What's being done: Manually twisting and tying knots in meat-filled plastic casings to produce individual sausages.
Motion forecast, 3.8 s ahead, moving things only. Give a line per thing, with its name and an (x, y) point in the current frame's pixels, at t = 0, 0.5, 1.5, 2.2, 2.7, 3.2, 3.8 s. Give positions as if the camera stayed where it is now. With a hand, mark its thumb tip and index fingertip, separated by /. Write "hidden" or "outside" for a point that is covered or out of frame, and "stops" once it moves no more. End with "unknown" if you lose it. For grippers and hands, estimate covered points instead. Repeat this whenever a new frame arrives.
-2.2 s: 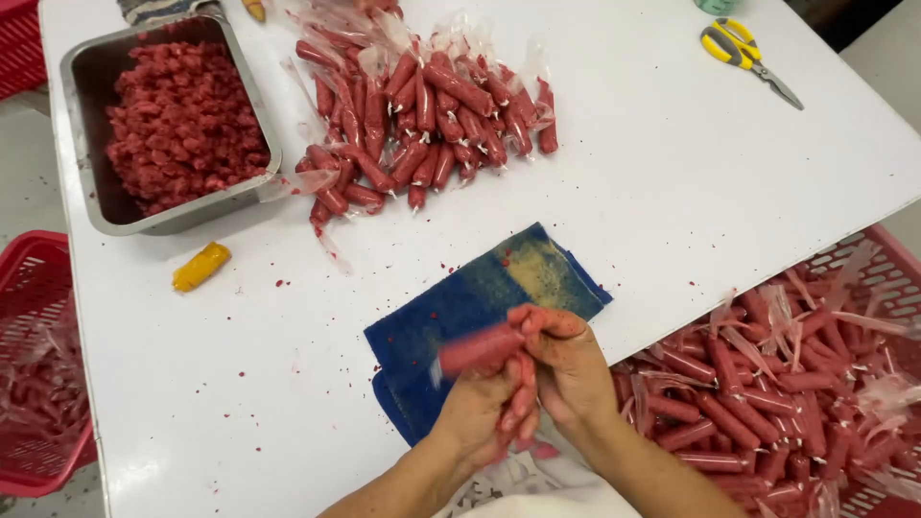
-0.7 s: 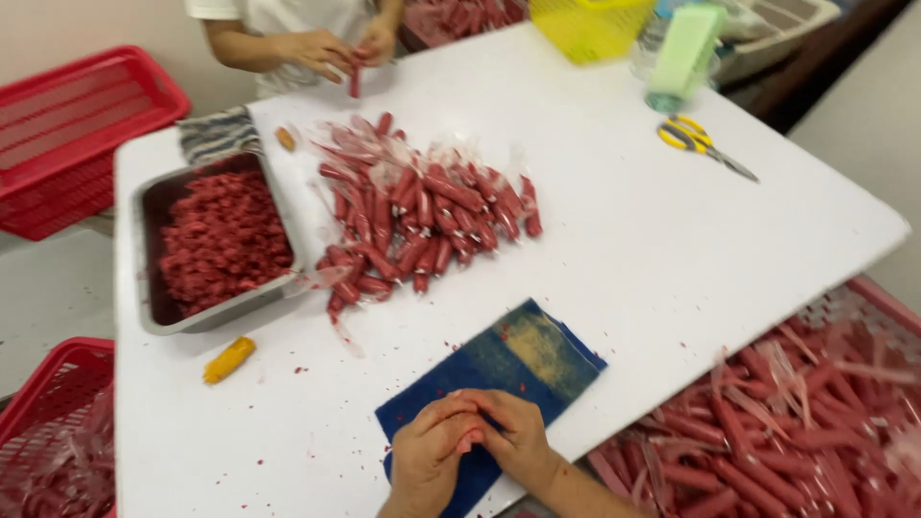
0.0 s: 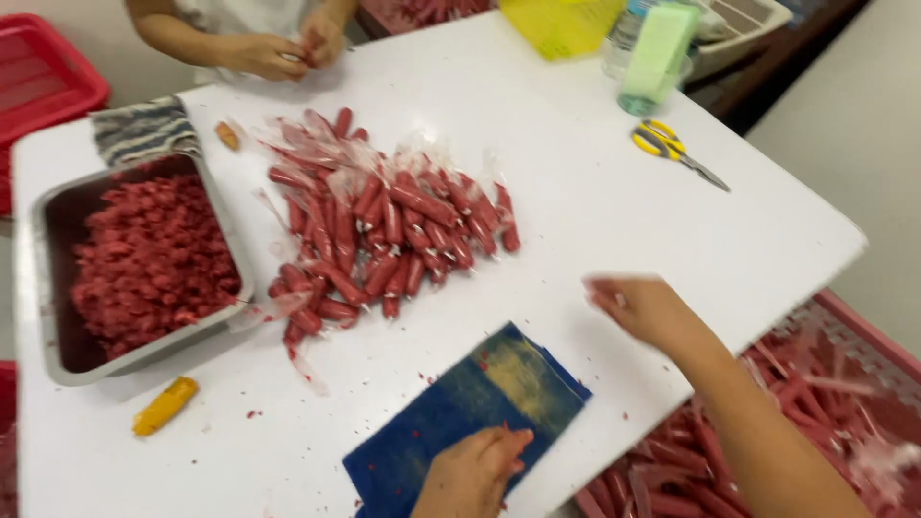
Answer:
red sausage in plastic casing: (507, 219) (520, 223) outside outside outside outside (310, 510)
left hand: (517, 465)/(527, 434) (505, 471)/(525, 462) (404, 512)/(388, 515) outside/(397, 489) outside outside (266, 465)/(288, 465)
right hand: (593, 297)/(588, 284) (538, 178)/(547, 169) (414, 498)/(375, 471) outside outside (163, 281)/(54, 286) (326, 477)/(310, 479)

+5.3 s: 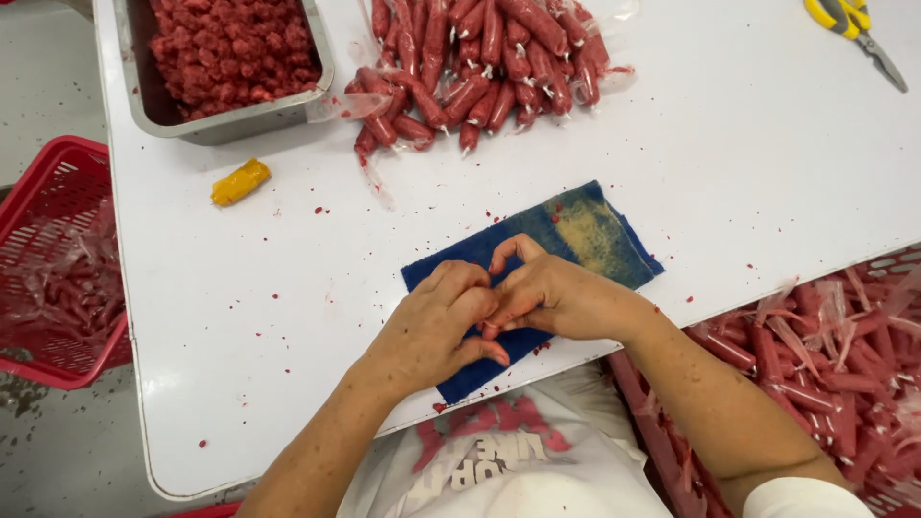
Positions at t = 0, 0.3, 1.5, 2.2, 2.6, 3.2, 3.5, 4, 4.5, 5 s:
red sausage in plastic casing: (489, 325) (492, 317) (470, 348) hidden hidden hidden hidden hidden hidden hidden
red sausage in plastic casing: (534, 22) (534, 22) (534, 22) (524, 0) (516, 263) (469, 311) (445, 328) (375, 351) (372, 342) (330, 225)
left hand: (509, 354)/(489, 309) (517, 359)/(488, 332) (468, 341)/(467, 263) (533, 28)/(539, 26) (512, 258)/(525, 275) (486, 322)/(457, 336) (468, 347)/(459, 325) (382, 385)/(412, 304) (360, 340)/(370, 347) (300, 208)/(307, 206)
right hand: (498, 330)/(489, 334) (496, 312)/(490, 301) (496, 324)/(473, 321) (676, 376)/(663, 338) (607, 176)/(583, 195) (507, 303)/(477, 277) (472, 295)/(484, 313) (404, 286)/(428, 281) outside (317, 169)/(287, 123)

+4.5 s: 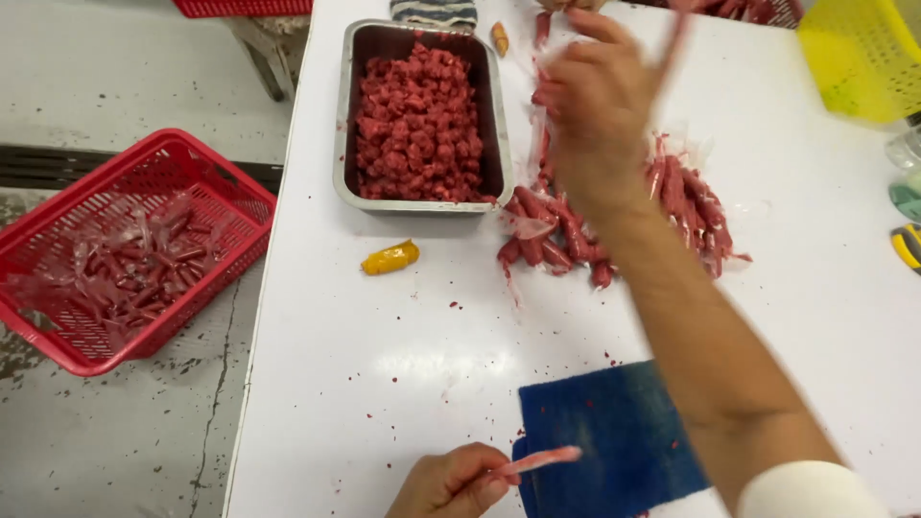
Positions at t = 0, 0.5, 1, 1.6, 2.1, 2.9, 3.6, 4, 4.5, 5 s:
red sausage in plastic casing: (497, 475) (622, 403) outside (569, 495) outside outside outside outside outside hidden
left hand: (505, 479)/(508, 487) (539, 358)/(539, 355) (514, 458)/(510, 444) (474, 431)/(499, 424) outside (655, 507)/outside outside/(634, 496) (624, 499)/(590, 433) (706, 378)/(714, 382) (689, 324)/(678, 321)
right hand: (542, 71)/(543, 72) (549, 319)/(520, 265) (498, 295)/(481, 260) (490, 272)/(432, 244) (643, 468)/(618, 474) (662, 480)/(649, 475) (650, 509)/outside (643, 481)/(650, 476) outside (770, 433)/(732, 379)

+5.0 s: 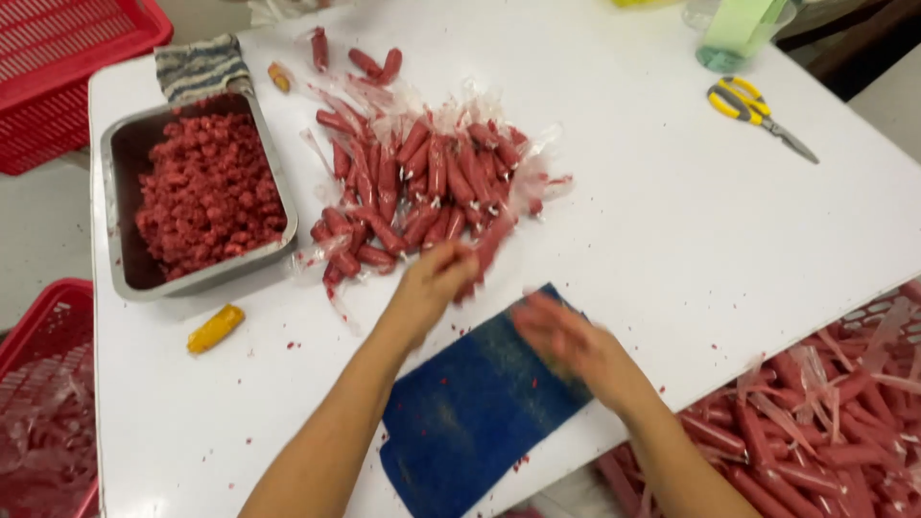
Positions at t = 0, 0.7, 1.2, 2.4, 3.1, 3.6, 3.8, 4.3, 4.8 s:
red sausage in plastic casing: (485, 252) (447, 416) (460, 445) outside (430, 453) (449, 471) (435, 432) (463, 454) hidden
red sausage in plastic casing: (437, 165) (437, 165) (437, 165) (437, 165) (437, 165) (437, 165) (437, 165) (437, 165) (448, 145)
left hand: (479, 262)/(479, 262) (451, 431)/(460, 412) (460, 463)/(457, 397) outside (436, 443)/(435, 482) (466, 472)/(441, 454) (464, 467)/(417, 433) (459, 429)/(453, 432) (467, 172)/(452, 172)
right hand: (541, 339)/(523, 299) (636, 385)/(682, 334) (484, 435)/(465, 431) outside (449, 460)/(445, 468) (445, 473)/(441, 474) (437, 434)/(437, 425) (472, 459)/(461, 459) (631, 439)/(608, 401)

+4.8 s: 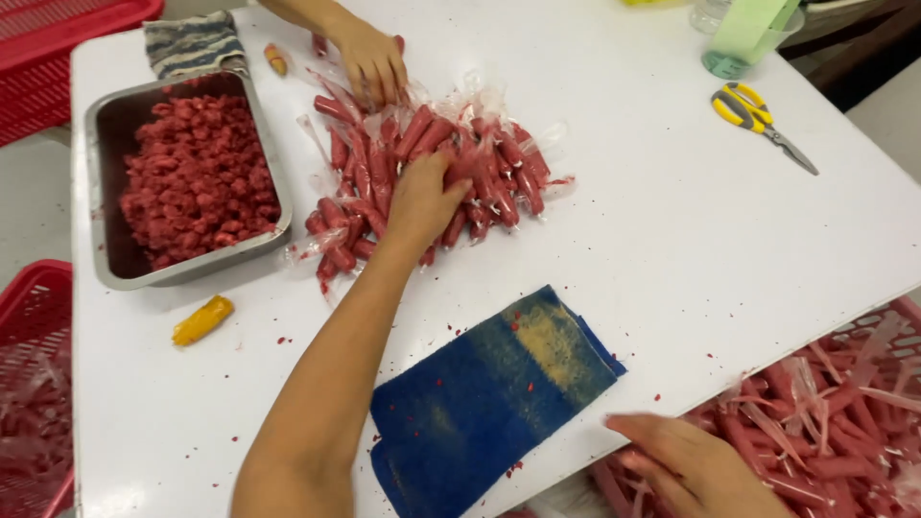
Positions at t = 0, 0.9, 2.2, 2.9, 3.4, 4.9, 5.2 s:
red sausage in plastic casing: (448, 155) (411, 477) (419, 488) (328, 480) (434, 468) (476, 470) hidden
left hand: (466, 183)/(451, 182) (436, 485)/(415, 494) (383, 479)/(396, 483) (293, 497)/(325, 495) outside (450, 390)/(459, 393) (531, 199)/(487, 168)
right hand: (630, 462)/(606, 422) (458, 462)/(414, 437) (129, 108)/(142, 113) (348, 457)/(368, 472) outside (477, 476)/(463, 467) (741, 514)/(745, 451)

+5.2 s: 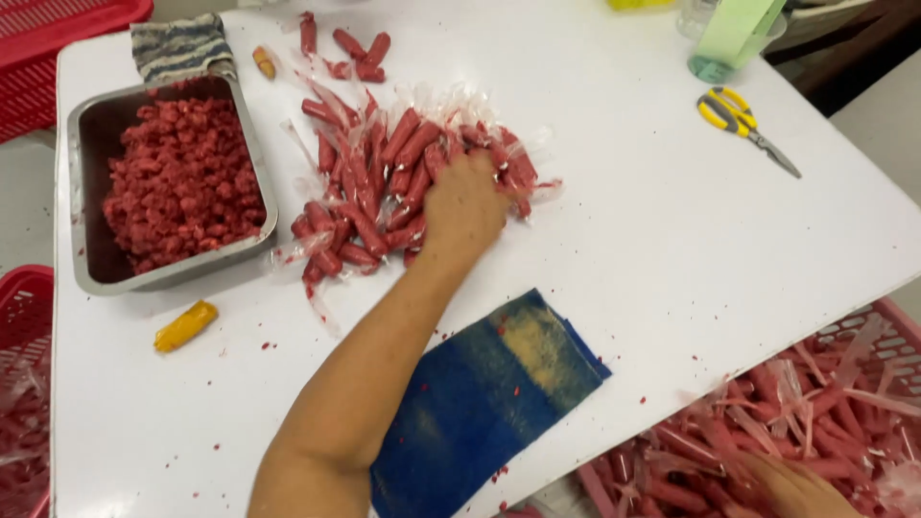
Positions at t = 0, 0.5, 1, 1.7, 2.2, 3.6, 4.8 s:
red sausage in plastic casing: (482, 161) (485, 331) (401, 461) outside outside (424, 451) (438, 472)
left hand: (523, 195)/(479, 163) (481, 360)/(482, 343) (424, 469)/(402, 492) outside outside/(292, 443) outside outside/(434, 456)
right hand: (726, 507)/(732, 446) (540, 322)/(511, 276) (452, 450)/(407, 425) (389, 463)/(395, 457) (253, 429)/(231, 421) outside/(403, 512) (443, 466)/(437, 484)

